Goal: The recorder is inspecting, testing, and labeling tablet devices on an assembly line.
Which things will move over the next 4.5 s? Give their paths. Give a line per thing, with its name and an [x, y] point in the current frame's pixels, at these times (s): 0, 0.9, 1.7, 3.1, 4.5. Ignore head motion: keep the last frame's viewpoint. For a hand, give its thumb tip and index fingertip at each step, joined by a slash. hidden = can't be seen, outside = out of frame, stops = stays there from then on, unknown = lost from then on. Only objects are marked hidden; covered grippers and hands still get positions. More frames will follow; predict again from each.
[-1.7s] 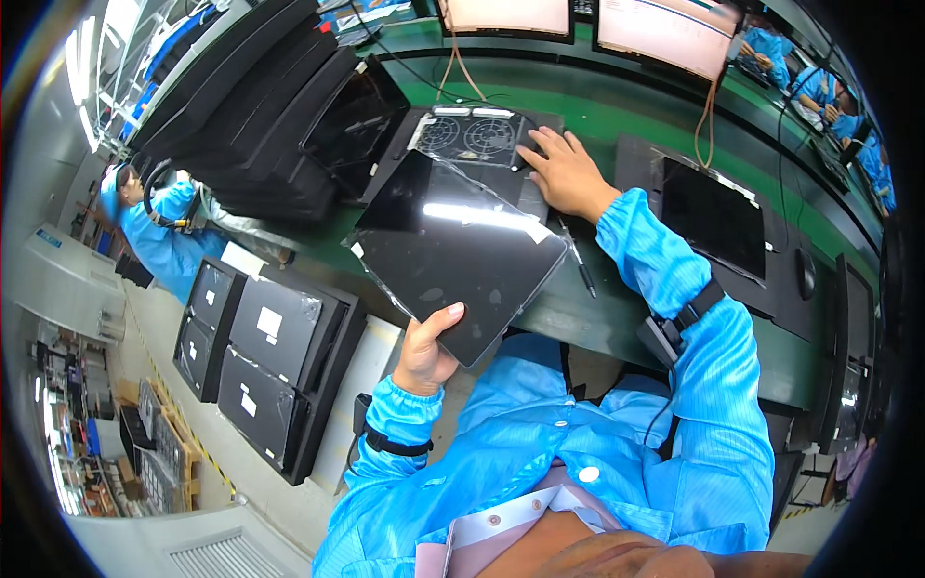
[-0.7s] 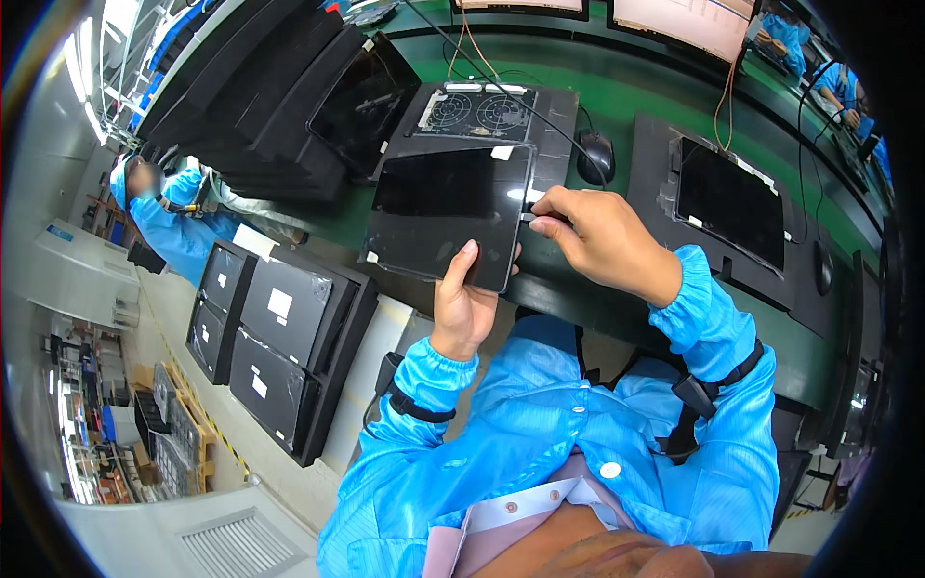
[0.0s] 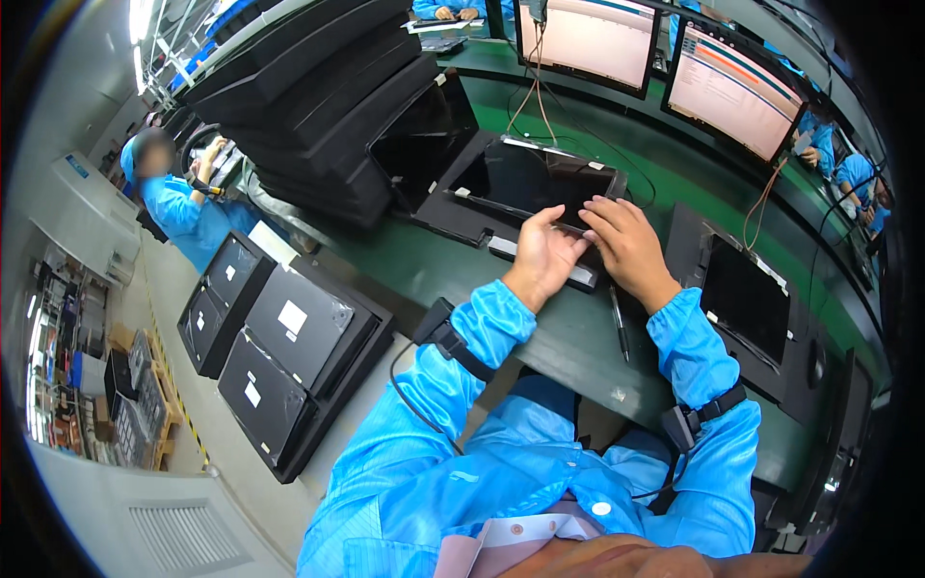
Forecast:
black tablet in protective film: [746, 299] [746, 299] [746, 299] [746, 299] [492, 199]
left hand: [558, 204]/[574, 205] [507, 219]/[477, 185] [312, 408]/[358, 412] [385, 340]/[413, 333] [478, 185]/[480, 184]
right hand: [590, 235]/[587, 214] [578, 251]/[580, 228] [547, 311]/[538, 292] [539, 388]/[533, 363] [800, 364]/[819, 349]

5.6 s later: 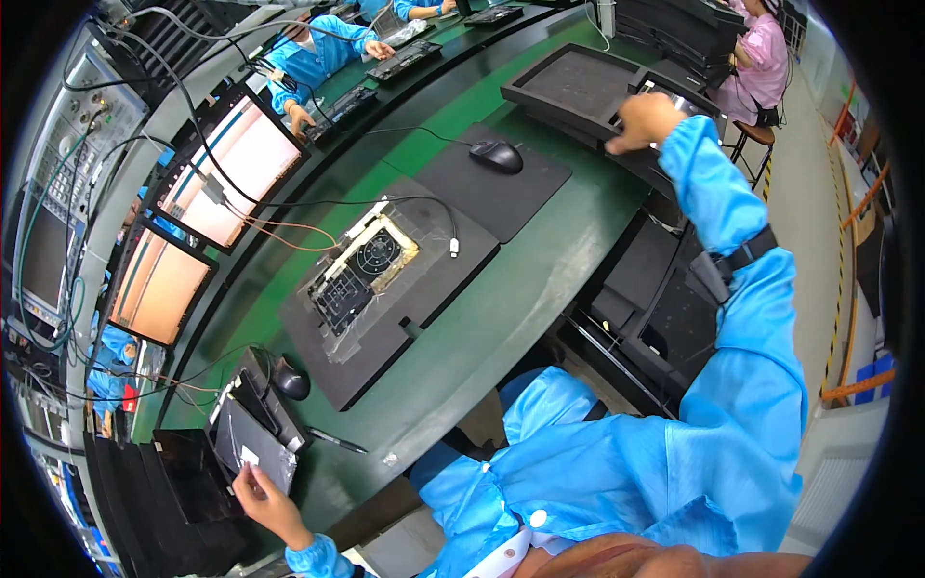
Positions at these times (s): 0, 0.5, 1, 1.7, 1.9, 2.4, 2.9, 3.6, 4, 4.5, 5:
black tablet in protective film: [682, 108] [672, 111] [675, 108] [629, 126] [393, 351] [306, 444] [315, 427] [332, 410] [353, 332] [363, 290] [356, 289]
black cable with white plug: [454, 247] [454, 247] [454, 247] [454, 247] [462, 239] [477, 225] [360, 382] [399, 358] [448, 240] [442, 215] [436, 211]
left hand: [253, 470]/[248, 465] [403, 430]/[398, 424] [423, 429]/[422, 426] [456, 378]/[472, 342] [385, 362]/[458, 336] [347, 464]/[327, 443] [344, 453]/[341, 436] [372, 430]/[366, 407] [456, 360]/[471, 346] [392, 329]/[333, 301] [382, 322]/[339, 301]
right hand: [615, 149]/[633, 127] [631, 147]/[617, 119] [619, 135]/[619, 120] outside/[585, 36] [497, 500]/[502, 471] [470, 207]/[484, 206] [384, 353]/[377, 359] [409, 343]/[407, 341] [446, 250]/[433, 260] [437, 234]/[450, 218] [458, 253]/[442, 232]

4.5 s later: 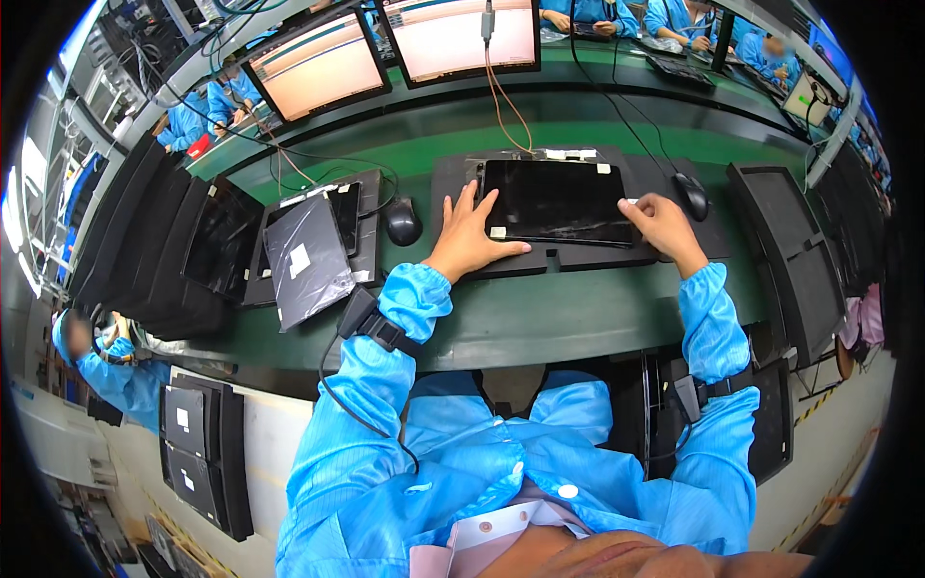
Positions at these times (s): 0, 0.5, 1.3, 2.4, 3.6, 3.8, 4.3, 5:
black tablet in protective film: [308, 260] [308, 260] [308, 260] [303, 258] [333, 374] [329, 376] [284, 435] [283, 432]
black two-slot foam tray: [791, 256] [791, 256] [793, 247] [264, 470] [268, 460] stops
black and clear pen: [401, 299] [401, 299] [401, 299] hidden [421, 383] [416, 386] [444, 273] [438, 286]
left hand: [525, 251]/[490, 191] [519, 240]/[495, 195] [464, 318]/[445, 274] [272, 429]/[271, 414] [367, 407]/[356, 383] [367, 410]/[354, 386] [285, 455]/[285, 441] [329, 422]/[297, 423]
right hand: [619, 212]/[628, 209] [621, 239]/[619, 214] [778, 276]/[789, 270] [347, 288]/[320, 272] [384, 400]/[379, 388] [379, 397]/[374, 385] [447, 304]/[460, 286] [440, 318]/[451, 295]

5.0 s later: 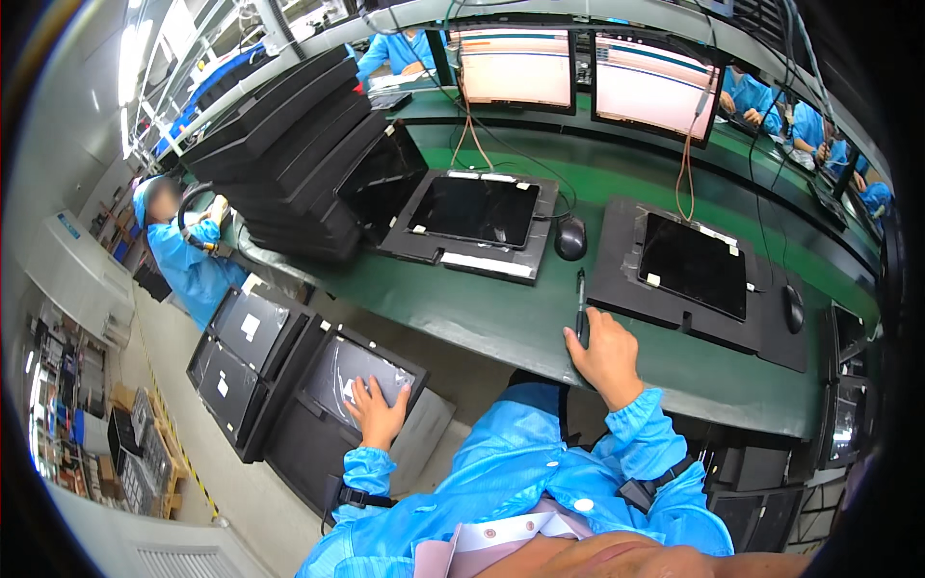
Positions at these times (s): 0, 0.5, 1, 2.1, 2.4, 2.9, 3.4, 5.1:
black cable with black plug: hidden hidden hidden [540, 215] [540, 215] [540, 215] [523, 188] hidden
left hand: [405, 390]/[369, 378] [519, 334]/[525, 315] [561, 330]/[570, 306] [572, 335]/[570, 296] [580, 336]/[579, 292] [492, 249]/[462, 207] [455, 230]/[471, 205] [415, 368]/[411, 358]
right hand: [571, 332]/[589, 315] [560, 327]/[575, 325] [829, 431]/[852, 431] [757, 368]/[765, 359] [769, 371]/[776, 365] [566, 223]/[569, 206] [516, 200]/[526, 180] [665, 250]/[676, 225]

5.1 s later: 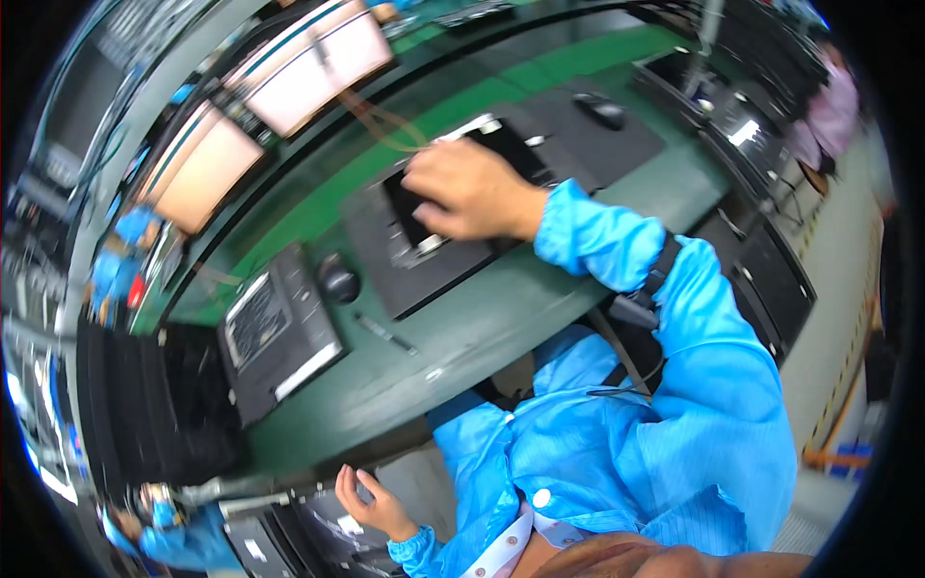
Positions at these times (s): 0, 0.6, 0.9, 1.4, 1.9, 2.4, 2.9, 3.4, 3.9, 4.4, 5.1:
black tablet in protective film: [685, 78] [703, 91] [521, 156] [285, 463] [270, 446] [258, 392] [245, 338] [261, 329] [265, 325] [250, 361] [250, 361]
black and clear pen: [384, 334] [384, 334] [384, 334] [384, 334] [384, 334] [384, 334] [384, 334] [389, 346] [393, 358] hidden hidden
black cable with black plug: hidden [315, 279] [315, 279] [333, 263] [338, 371] [339, 296] [343, 241] [343, 241] [343, 241] hidden hidden
left hand: [356, 474]/[346, 470] [427, 364]/[420, 353] [353, 337]/[440, 275] [321, 462]/[321, 437] [308, 446]/[302, 425] [291, 365]/[292, 348] [292, 330]/[317, 326] [293, 340]/[249, 333] [290, 343]/[252, 340] [261, 369]/[240, 365] [455, 474]/[448, 469]
right hand: [438, 203]/[428, 171] [715, 107]/[714, 91] [637, 179]/[619, 176] [334, 261]/[323, 263] [327, 383]/[327, 376] [328, 345]/[318, 325] [329, 312]/[314, 301] [392, 321]/[365, 304] [392, 336]/[379, 330] [381, 409]/[359, 406] [431, 461]/[413, 466]

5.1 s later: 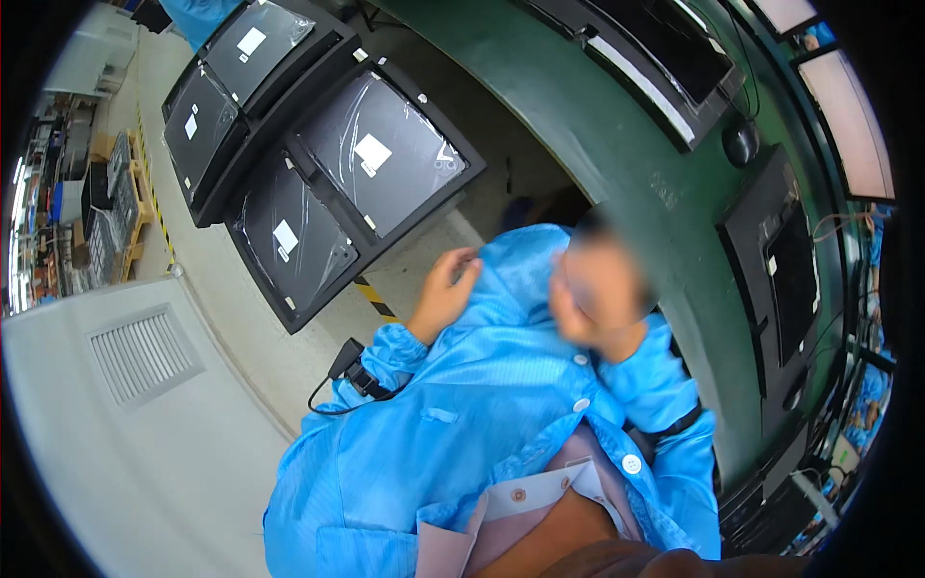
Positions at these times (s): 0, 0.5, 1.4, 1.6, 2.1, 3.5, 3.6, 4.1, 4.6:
black and clear pen: hidden hidden hidden hidden [362, 173] [557, 256] [598, 266] [684, 292] [698, 260]
left hand: [479, 267]/[472, 250] [500, 285]/[464, 238] [485, 364]/[482, 357] [477, 314]/[478, 308] [456, 277]/[437, 256] [366, 257]/[397, 248] [375, 258]/[400, 253] [525, 319]/[510, 315] [551, 300]/[537, 292]
right hand: [559, 278]/[556, 261] [515, 195]/[527, 197] [473, 198]/[482, 197] [502, 198]/[509, 197] [360, 170]/[357, 168] [546, 259]/[540, 233] [575, 258]/[582, 233] [675, 304]/[695, 289] [688, 287]/[707, 276]

